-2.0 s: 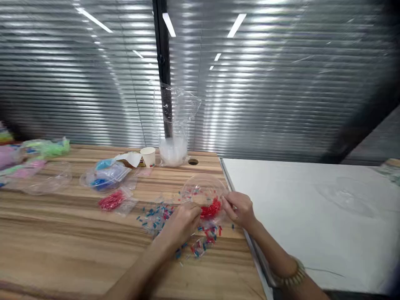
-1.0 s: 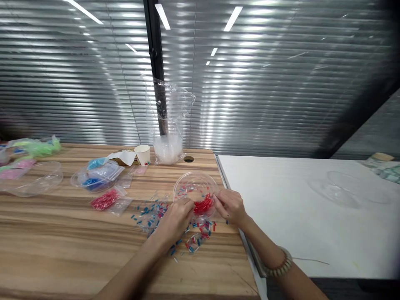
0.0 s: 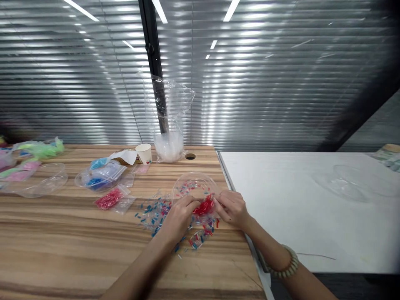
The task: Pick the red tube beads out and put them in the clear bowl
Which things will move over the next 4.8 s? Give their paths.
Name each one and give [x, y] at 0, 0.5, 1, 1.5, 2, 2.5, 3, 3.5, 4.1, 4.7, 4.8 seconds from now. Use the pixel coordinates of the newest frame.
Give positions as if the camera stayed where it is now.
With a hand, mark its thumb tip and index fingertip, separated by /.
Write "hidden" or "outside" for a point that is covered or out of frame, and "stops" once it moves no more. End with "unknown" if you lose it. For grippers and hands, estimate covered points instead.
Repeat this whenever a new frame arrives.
clear plastic bowl with red beads: [196, 196] [197, 197] [199, 196] [198, 195] [200, 196] [205, 190] [203, 193] [200, 197] stops
right hand: [216, 200]/[215, 207] [217, 197]/[215, 204] [218, 196]/[216, 203] [218, 196]/[216, 204] [218, 197]/[215, 202] [225, 191]/[222, 197] [222, 193]/[220, 199] [220, 195]/[219, 204] [220, 194]/[219, 203] stops

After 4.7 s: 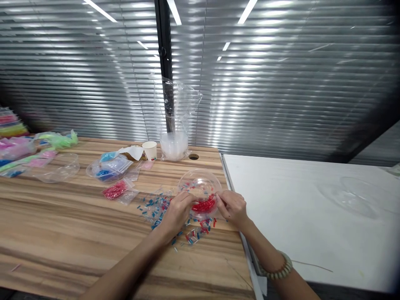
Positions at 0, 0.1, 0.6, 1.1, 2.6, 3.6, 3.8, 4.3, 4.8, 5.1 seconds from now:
left hand: [193, 200]/[200, 203] [193, 200]/[199, 203] [186, 192]/[192, 193] [179, 179]/[180, 186] [169, 199]/[170, 200] [186, 188]/[186, 190] [190, 194]/[193, 196] [167, 201]/[172, 205] [168, 204]/[172, 207] [173, 194]/[175, 198]
right hand: [217, 196]/[215, 202] [217, 197]/[214, 202] [216, 199]/[213, 204] [222, 190]/[218, 196] [224, 189]/[219, 191] [220, 192]/[217, 199] [219, 192]/[216, 199] [223, 190]/[219, 194] stops

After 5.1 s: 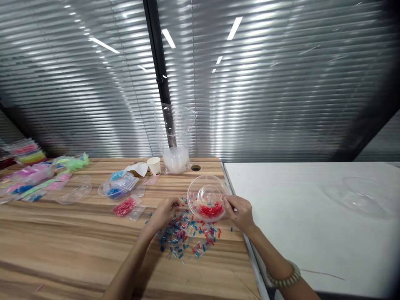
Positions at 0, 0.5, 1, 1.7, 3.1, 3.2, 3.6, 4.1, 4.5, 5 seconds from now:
left hand: [179, 207]/[181, 211] [192, 204]/[195, 205] [188, 200]/[189, 201] [178, 217]/[181, 218] [174, 217]/[180, 217] [174, 217]/[179, 217] [174, 214]/[179, 215] [177, 207]/[181, 208] [193, 205]/[195, 208] [177, 202]/[179, 205]
right hand: [226, 199]/[222, 203] [221, 204]/[219, 209] [222, 202]/[219, 207] [225, 200]/[222, 205] [224, 201]/[221, 205] [225, 201]/[220, 206] [224, 201]/[221, 206] [225, 200]/[222, 204] [221, 204]/[219, 210] [225, 201]/[221, 205]

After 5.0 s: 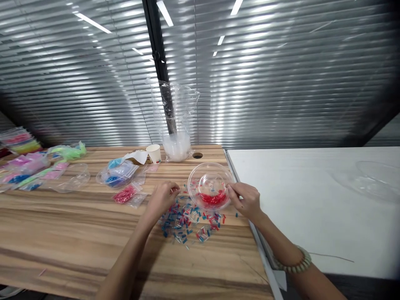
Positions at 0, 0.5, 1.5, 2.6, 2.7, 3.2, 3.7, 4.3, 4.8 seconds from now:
left hand: [179, 189]/[181, 192] [173, 200]/[178, 201] [176, 199]/[179, 201] [175, 199]/[180, 201] [175, 200]/[180, 201] [176, 200]/[180, 201] stops

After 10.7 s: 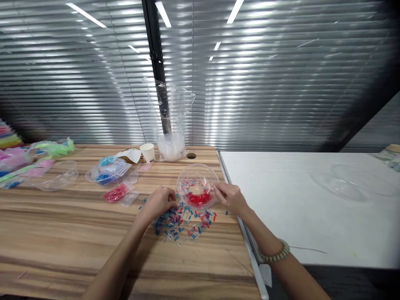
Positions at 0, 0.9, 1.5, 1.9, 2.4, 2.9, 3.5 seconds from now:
left hand: [175, 204]/[173, 205] [180, 209]/[180, 210] [182, 206]/[181, 209] [183, 206]/[184, 208] [185, 207]/[186, 209] [185, 208]/[184, 211] [178, 208]/[179, 204]

